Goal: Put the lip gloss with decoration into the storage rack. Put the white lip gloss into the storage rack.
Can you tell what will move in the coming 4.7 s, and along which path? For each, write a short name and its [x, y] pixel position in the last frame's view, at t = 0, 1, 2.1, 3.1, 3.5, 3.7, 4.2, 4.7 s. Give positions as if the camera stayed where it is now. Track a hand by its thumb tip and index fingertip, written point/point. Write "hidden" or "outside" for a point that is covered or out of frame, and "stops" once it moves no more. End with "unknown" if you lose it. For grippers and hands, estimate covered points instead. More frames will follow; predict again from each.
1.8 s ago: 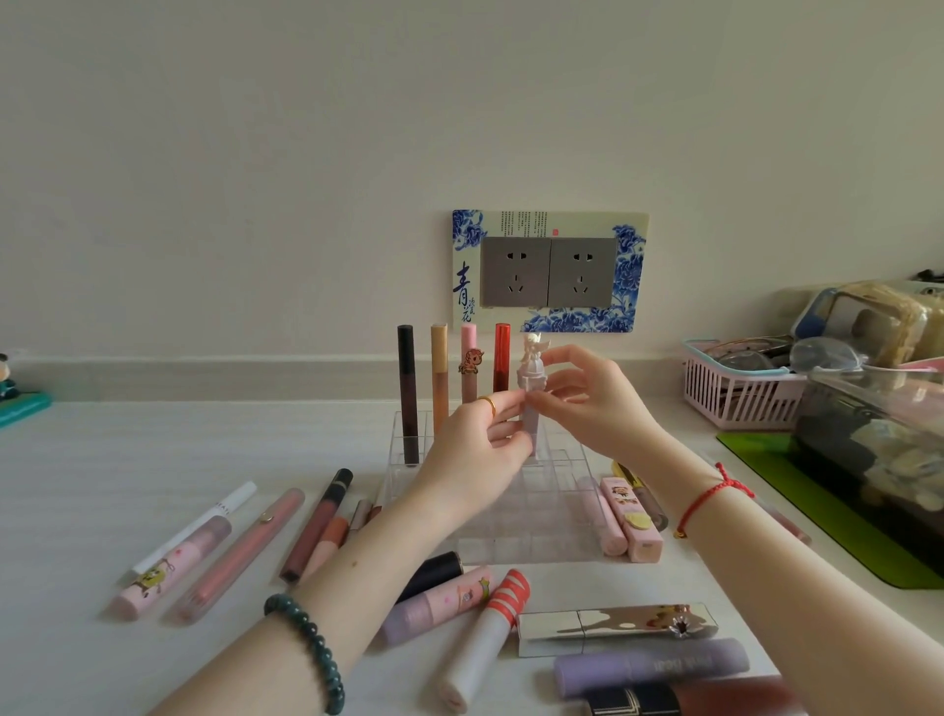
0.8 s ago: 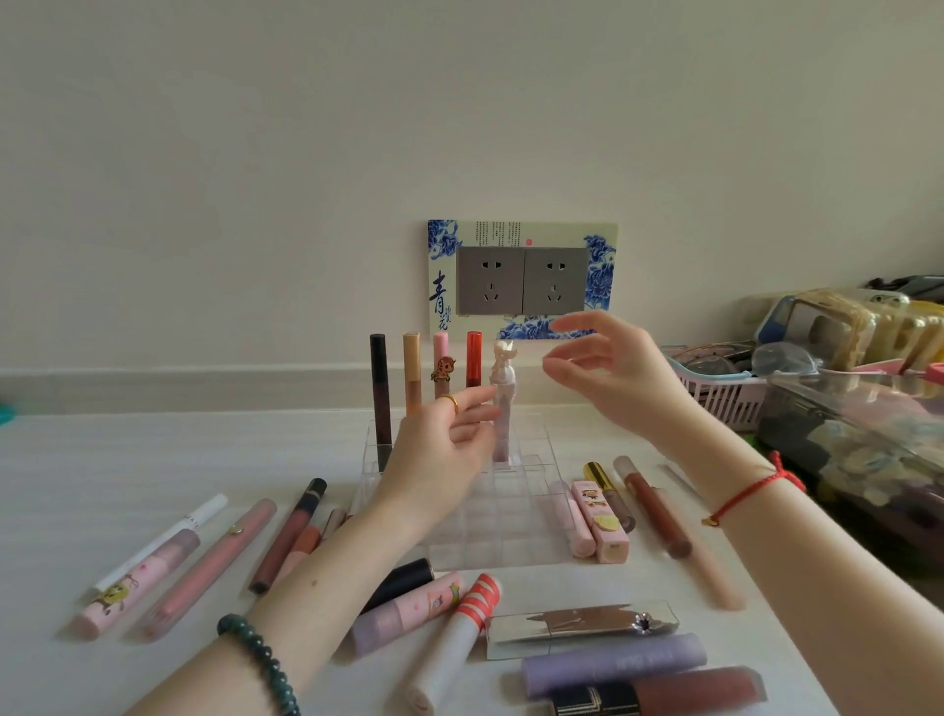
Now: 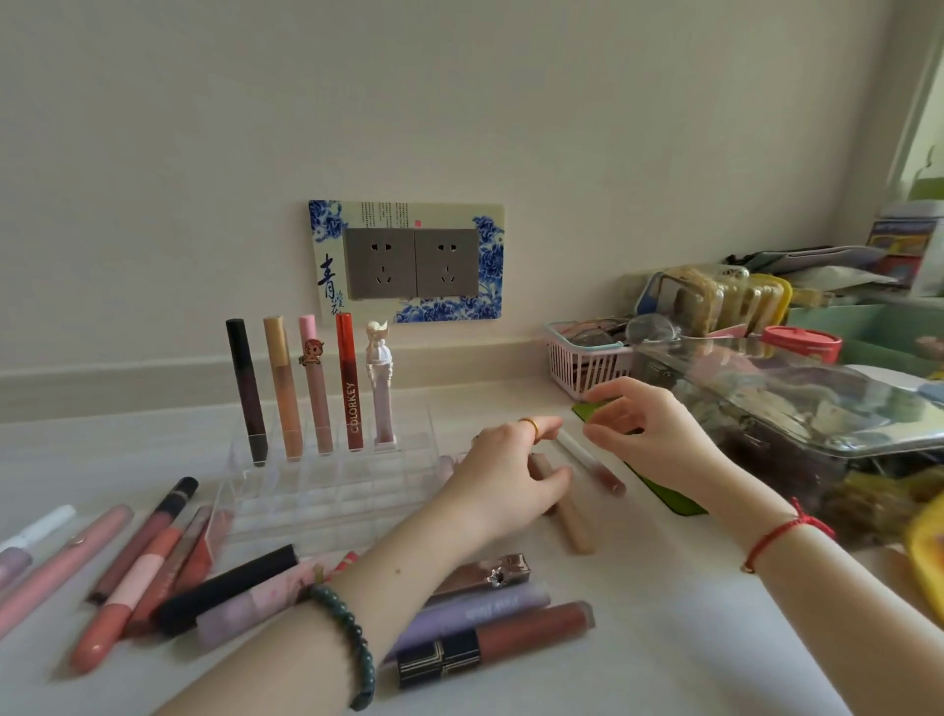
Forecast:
slim white lip gloss: [587, 461] [566, 432] [434, 362] [419, 377] [417, 382] stops
left hand: [576, 462]/[565, 409] [555, 441]/[539, 408] [431, 359]/[439, 340] [407, 383]/[410, 352] stops
right hand: [581, 430]/[579, 399] [603, 417]/[590, 401] [416, 337]/[418, 306] [406, 358]/[405, 334] [404, 362]/[406, 335] [405, 364]/[406, 338] [404, 365]/[406, 338] [399, 369]/[401, 343]

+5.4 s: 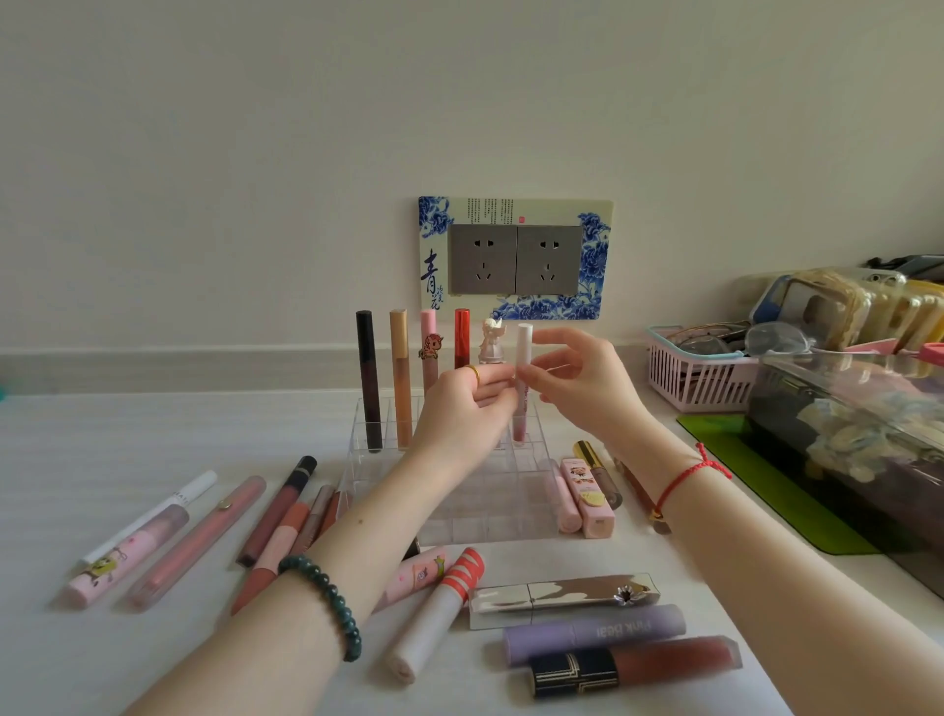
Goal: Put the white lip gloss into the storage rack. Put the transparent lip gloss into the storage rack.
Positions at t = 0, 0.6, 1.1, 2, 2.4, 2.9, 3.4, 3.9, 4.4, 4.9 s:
square transparent lip gloss with mirrored silver cap: [562, 599] [562, 599] [562, 599] [534, 509] [371, 365] [357, 368] [360, 389] [363, 407] stops
left hand: [514, 382]/[514, 354] [538, 406]/[547, 410] [596, 531]/[606, 486] [541, 513]/[579, 455] [378, 343]/[348, 298] [367, 367]/[349, 345] [370, 387]/[353, 369] [373, 402]/[355, 384] [369, 403]/[353, 386] [357, 389]/[349, 376]
right hand: [515, 366]/[525, 333] [577, 284]/[584, 243] [632, 496]/[615, 456] [558, 534]/[535, 507] [385, 392]/[378, 373] [359, 381]/[349, 377] [357, 400]/[366, 384] [361, 410]/[366, 409] [364, 410]/[365, 402] [370, 404]/[381, 377]

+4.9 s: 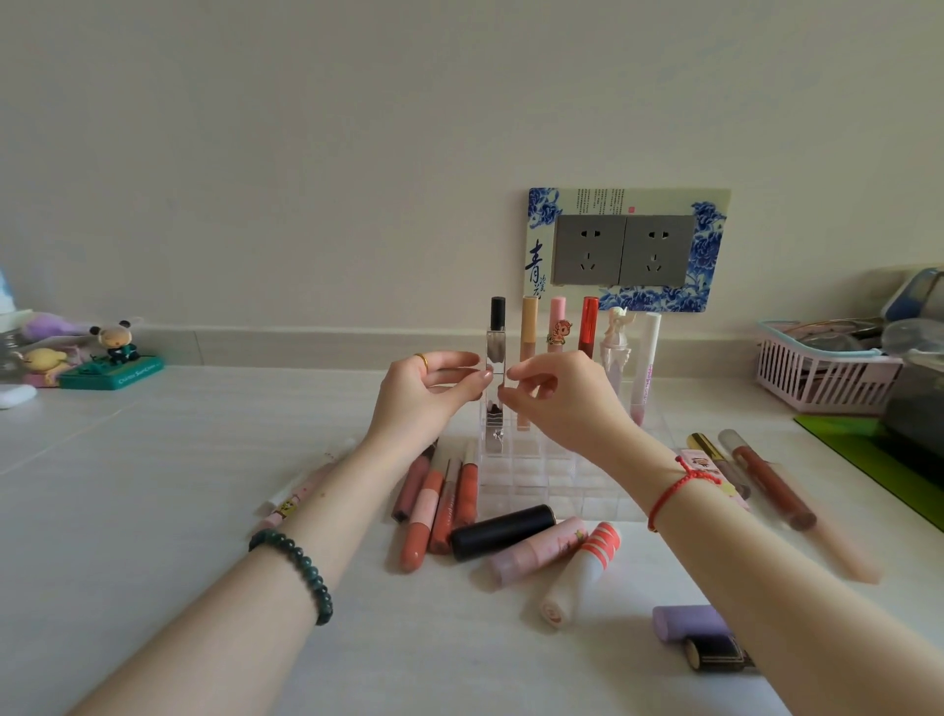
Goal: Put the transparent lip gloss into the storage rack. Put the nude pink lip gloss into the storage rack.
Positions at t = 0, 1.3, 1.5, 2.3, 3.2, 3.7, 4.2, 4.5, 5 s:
nude pink lip gloss: [838, 540] [838, 540] [837, 537] [732, 401] [535, 368] [530, 392] stops
left hand: [493, 370]/[484, 358] [882, 538]/[825, 458] [893, 577]/[822, 492] [730, 416]/[719, 394] [513, 338]/[521, 329] [508, 340]/[515, 334] [498, 333]/[505, 330] [492, 330]/[499, 327] [485, 324]/[492, 323]
right hand: [500, 384]/[506, 361] [776, 476]/[782, 452] [774, 487]/[778, 458] [710, 384]/[706, 352] [531, 351]/[534, 329] [529, 375]/[529, 350] [530, 379]/[535, 350] stops

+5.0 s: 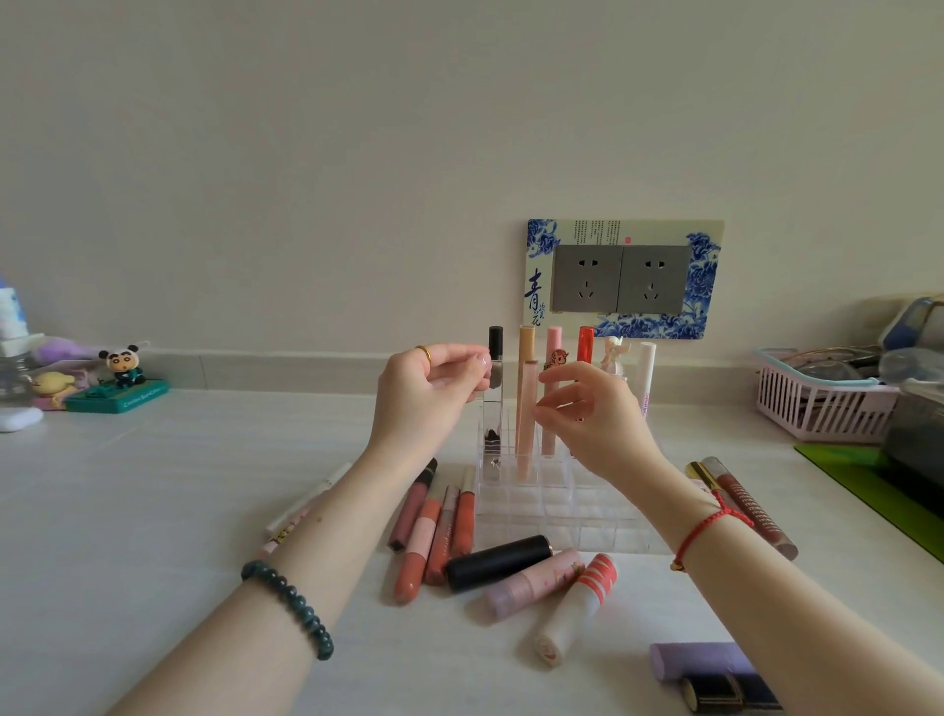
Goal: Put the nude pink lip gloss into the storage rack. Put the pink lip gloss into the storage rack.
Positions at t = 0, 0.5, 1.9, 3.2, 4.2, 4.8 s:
pink lip gloss with ornate black cap: [413, 503] [413, 503] [419, 484] [573, 368] [556, 413] [555, 414]
left hand: [483, 353]/[489, 352] [436, 357]/[439, 352] [415, 528]/[397, 467] [577, 376]/[578, 353] [541, 417]/[546, 385] [536, 415]/[539, 384]
right hand: [531, 405]/[535, 374] [492, 370]/[496, 338] [413, 429]/[397, 408] [568, 357]/[575, 298] [550, 407]/[556, 357] [546, 412]/[561, 366]

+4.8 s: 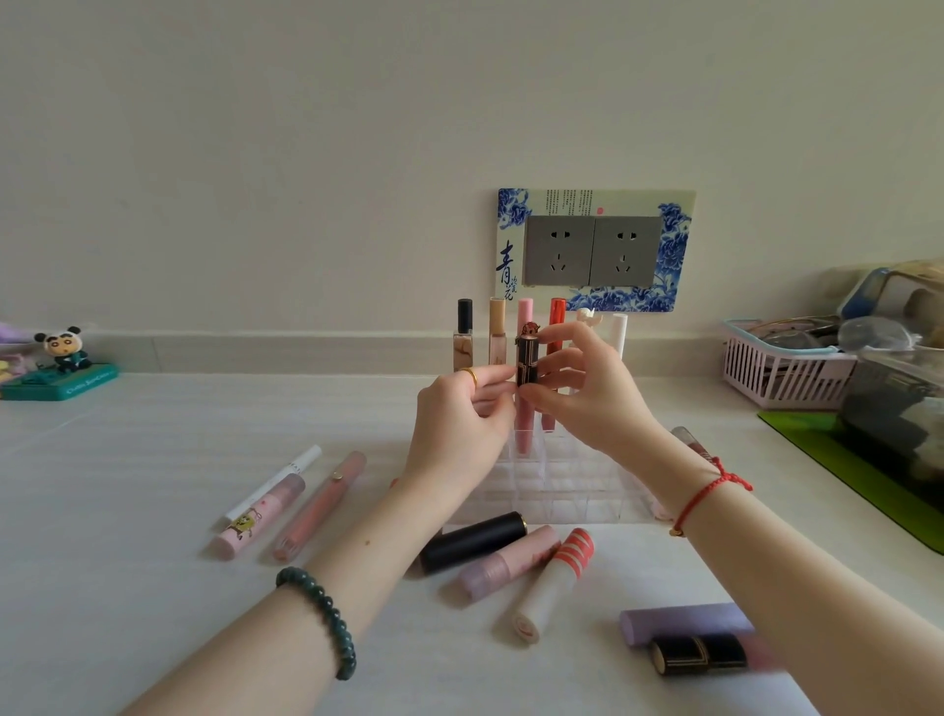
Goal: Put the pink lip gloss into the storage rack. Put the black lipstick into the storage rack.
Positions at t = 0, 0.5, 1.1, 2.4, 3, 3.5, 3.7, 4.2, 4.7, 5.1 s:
red-brown lipstick with black and gold cap: [740, 652] [740, 652] [740, 652] [732, 591] [585, 341] [570, 345] [562, 361] [559, 384] [558, 392] [559, 393]
left hand: [507, 389]/[510, 358] [513, 370]/[516, 350] [689, 507]/[707, 470] [695, 588]/[745, 549] [572, 292]/[570, 278] [549, 347]/[565, 315] [545, 355]/[562, 326] [548, 373]/[555, 351] [547, 380]/[556, 362] [548, 379]/[555, 361]
right hand: [518, 386]/[532, 339] [547, 342]/[561, 300] [692, 456]/[685, 415] [726, 605]/[689, 571] [577, 339]/[571, 307] [571, 344]/[569, 317] [562, 356]/[560, 327] [562, 382]/[554, 351] [560, 391]/[551, 357] [557, 390]/[552, 355]

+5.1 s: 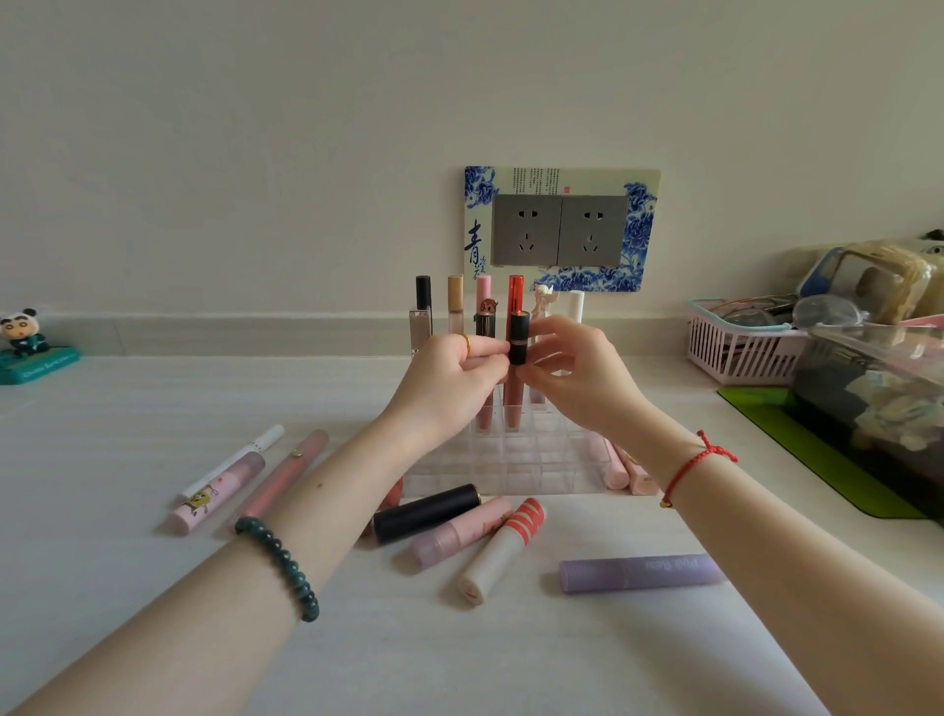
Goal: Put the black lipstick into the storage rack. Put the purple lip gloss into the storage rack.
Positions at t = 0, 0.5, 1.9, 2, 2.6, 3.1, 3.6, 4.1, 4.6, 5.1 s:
purple lip gloss: [643, 573] [643, 573] [642, 574] [640, 552] [570, 325] [555, 346] [551, 363] [547, 376] stops
left hand: [503, 354]/[512, 337] [502, 356]/[509, 339] [617, 572]/[615, 540] [615, 541]/[613, 518] [540, 334]/[561, 314] [542, 359]/[549, 328] [543, 372]/[546, 343] [541, 386]/[542, 356] [540, 380]/[542, 356] [678, 442]/[660, 393]
right hand: [515, 366]/[511, 332] [517, 363]/[513, 329] [630, 595]/[599, 558] [629, 562]/[602, 533] [555, 328]/[564, 311] [545, 347]/[551, 329] [543, 362]/[546, 342] [540, 373]/[538, 353] [540, 375]/[540, 349] [656, 334]/[655, 317]

